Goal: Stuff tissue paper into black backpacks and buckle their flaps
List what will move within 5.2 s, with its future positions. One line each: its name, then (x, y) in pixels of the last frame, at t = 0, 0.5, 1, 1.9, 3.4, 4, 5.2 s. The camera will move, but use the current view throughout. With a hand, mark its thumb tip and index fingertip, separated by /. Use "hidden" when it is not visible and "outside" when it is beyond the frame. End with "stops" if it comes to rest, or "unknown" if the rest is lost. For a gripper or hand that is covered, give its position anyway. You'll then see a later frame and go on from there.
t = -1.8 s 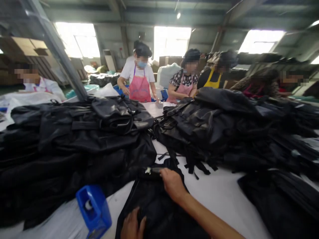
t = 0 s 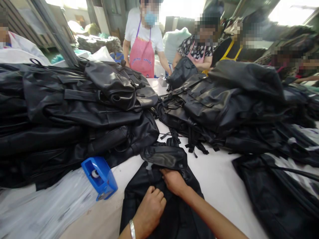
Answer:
black backpack: (162, 198) (165, 184) (166, 194) outside (170, 192) (175, 188) (169, 190)
white tissue paper sheet: hidden hidden hidden outside hidden (150, 166) (152, 147)
left hand: (163, 207)/(163, 208) (110, 220)/(115, 209) (80, 218)/(85, 210) outside/(110, 227) unknown

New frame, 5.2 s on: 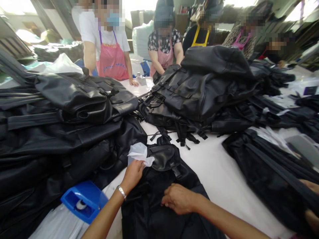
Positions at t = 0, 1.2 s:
white tissue paper sheet: (140, 155) (139, 166)
right hand: (169, 207)/(165, 207) (161, 171)/(155, 164)

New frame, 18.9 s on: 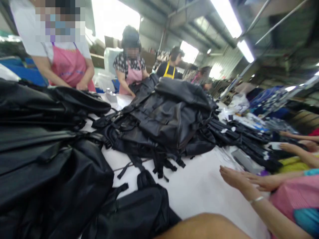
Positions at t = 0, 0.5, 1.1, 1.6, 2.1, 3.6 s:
black backpack: (135, 218) (135, 218) outside outside outside outside

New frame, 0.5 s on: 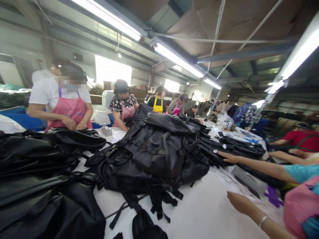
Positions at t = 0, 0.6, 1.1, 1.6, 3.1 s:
black backpack: (145, 231) outside outside outside outside

